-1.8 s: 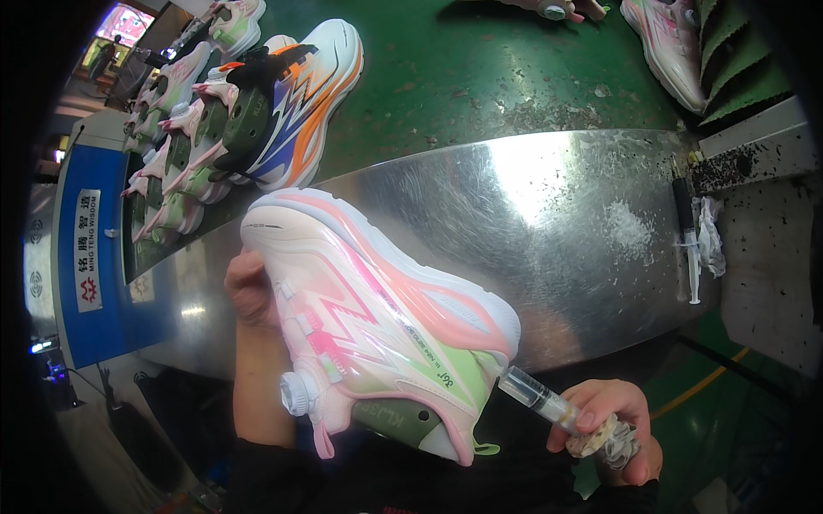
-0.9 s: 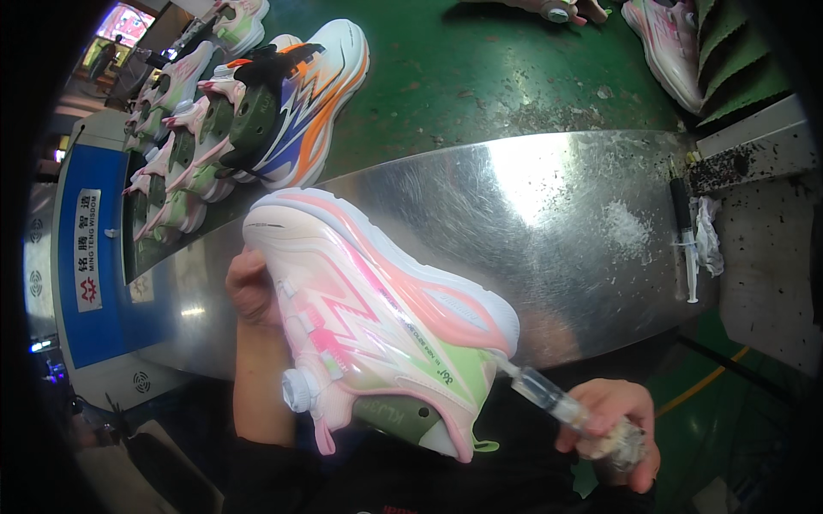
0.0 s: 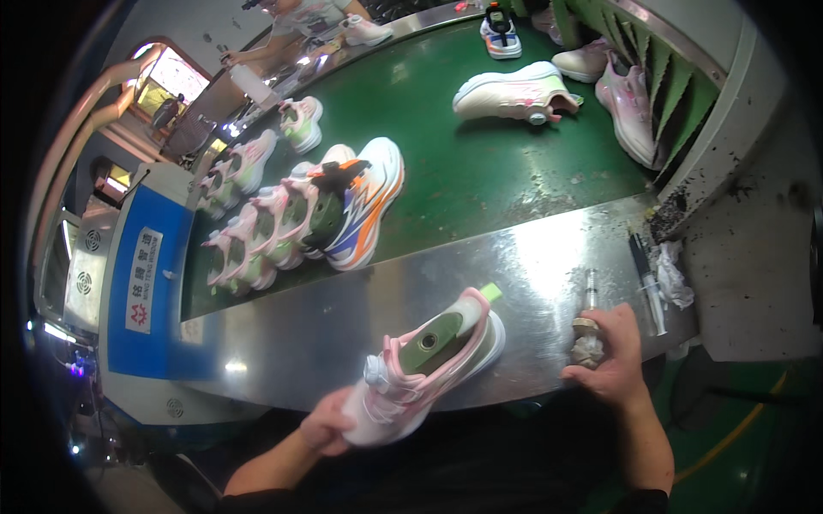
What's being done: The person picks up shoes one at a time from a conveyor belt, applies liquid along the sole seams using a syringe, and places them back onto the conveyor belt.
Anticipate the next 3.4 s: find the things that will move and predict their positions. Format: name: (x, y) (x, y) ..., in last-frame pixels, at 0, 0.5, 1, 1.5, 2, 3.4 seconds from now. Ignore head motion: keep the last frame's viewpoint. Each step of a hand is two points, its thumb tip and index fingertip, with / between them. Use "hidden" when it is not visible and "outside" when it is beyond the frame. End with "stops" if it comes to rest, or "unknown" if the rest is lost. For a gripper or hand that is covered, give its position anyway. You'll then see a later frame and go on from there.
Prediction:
clear syringe with wrapped plunger: (589, 319) (593, 319) (586, 316) (585, 323) (607, 332) (405, 389)
pink and green sneaker: (422, 370) (601, 112) stops
white, orange and blue sneaker: (360, 203) (360, 203) (361, 202) (357, 248) (411, 296) (353, 374)
left hand: (351, 419)/(380, 385) (495, 255)/(507, 247) (347, 257)/(331, 235) (330, 282)/(311, 246) (357, 276)/(351, 246) (348, 383)/(350, 304)
right hand: (557, 374)/(586, 319) (558, 370)/(590, 319) (549, 373)/(578, 323) (551, 370)/(579, 324) (575, 387)/(602, 332) (551, 511)/(400, 410)

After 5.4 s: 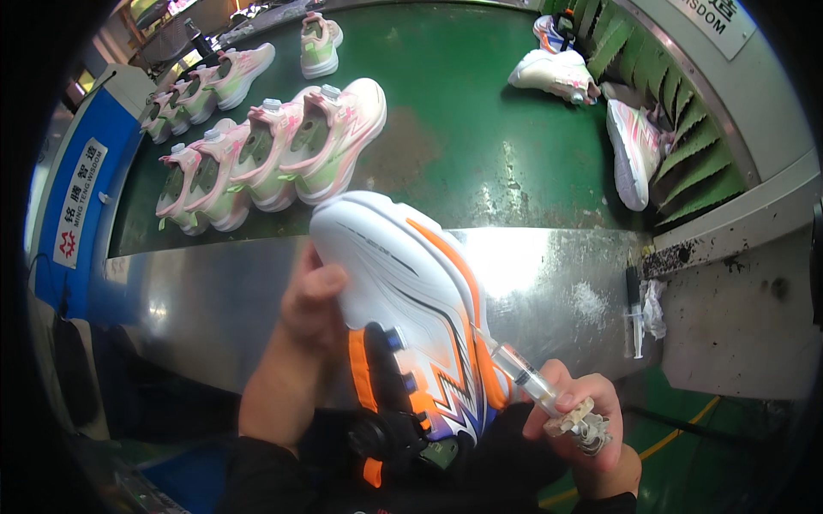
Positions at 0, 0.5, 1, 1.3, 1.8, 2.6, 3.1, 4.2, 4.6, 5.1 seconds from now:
clear syringe with wrapped plunger: (540, 389) (536, 416) (528, 435) (530, 439) (523, 441) (495, 425) (487, 432) (580, 511) (586, 502) (554, 489)
white, orange and blue sneaker: (409, 328) (402, 322) (398, 321) (394, 324) (380, 323) (340, 340) (382, 378) (451, 364) (471, 355) (476, 338)
left hand: (337, 277)/(375, 218) (324, 249)/(373, 212) (325, 223)/(378, 209) (329, 221)/(376, 209) (314, 219)/(351, 209) (231, 318)/(251, 301) (292, 448)/(308, 400) (486, 453)/(515, 429) (524, 432)/(554, 414) (539, 416)/(569, 398)
right hand: (609, 471)/(557, 403) (587, 489)/(543, 423) (581, 508)/(544, 451) (574, 512)/(542, 457) (557, 513)/(536, 458) (499, 499)/(497, 443) (485, 508)/(489, 453) outside outside outside/(535, 510)

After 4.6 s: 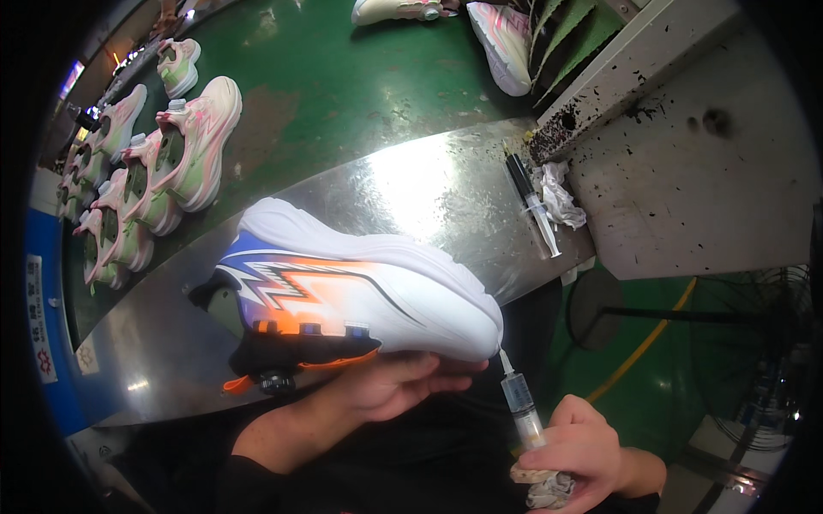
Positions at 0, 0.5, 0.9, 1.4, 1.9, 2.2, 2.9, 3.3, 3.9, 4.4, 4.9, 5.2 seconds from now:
clear syringe with wrapped plunger: (529, 427) (494, 417) (492, 407) (534, 333) (503, 225) (498, 226) (488, 228) (483, 237) (484, 273) (500, 283) (437, 301) (383, 323)
white, orange and blue sneaker: (354, 296) (352, 278) (354, 264) (342, 293) (403, 96) (446, 55) stops
pink and green sneaker: (202, 141) (202, 141) (202, 141) (202, 141) (202, 141) (202, 141) (219, 137) (250, 264) (261, 258) (311, 258) (272, 315) (256, 335)
left hand: (428, 360)/(463, 332) (423, 337)/(468, 310) (425, 330)/(474, 302) (394, 384)/(415, 348) (383, 186)/(392, 170) (284, 183)/(274, 166) (210, 167)/(188, 133) (263, 365)/(202, 298) (206, 190)/(224, 186) (226, 218)/(255, 193) (273, 310)/(264, 217) (293, 336)/(276, 237)
right hand: outside/(526, 466) (474, 462)/(476, 447) (471, 443)/(471, 434) (493, 391)/(518, 352) (470, 271)/(494, 228) (468, 273)/(492, 229) (455, 275)/(480, 235) (455, 284)/(478, 238) (460, 312)/(474, 249) (484, 343)/(482, 271) (652, 376)/(486, 316) (637, 401)/(425, 339)

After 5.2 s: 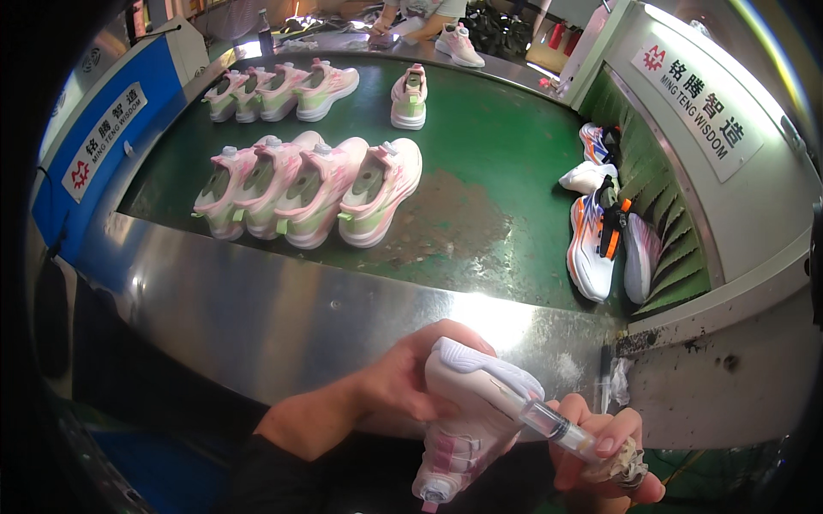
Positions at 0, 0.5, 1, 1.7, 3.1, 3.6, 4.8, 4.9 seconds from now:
clear syringe with wrapped plunger: (574, 437) (562, 440) (564, 440) (540, 429) (517, 473) (504, 457) (490, 476) (492, 485)
pink and green sneaker: (473, 418) (471, 421) (464, 414) (431, 380) (412, 371) (377, 375) (390, 412) (389, 414)
left hand: (448, 418)/(480, 349) (446, 424)/(479, 356) (441, 414)/(463, 342) (413, 334)/(448, 302) (396, 277)/(435, 280) (342, 306)/(363, 314) (371, 498)/(389, 451) (381, 499)/(399, 453)
right hand: (664, 480)/(604, 447) (654, 491)/(591, 454) (645, 498)/(592, 453) (588, 494)/(552, 440) outside/(524, 485) outside/(509, 473) outside/(495, 491) outside/(497, 502)

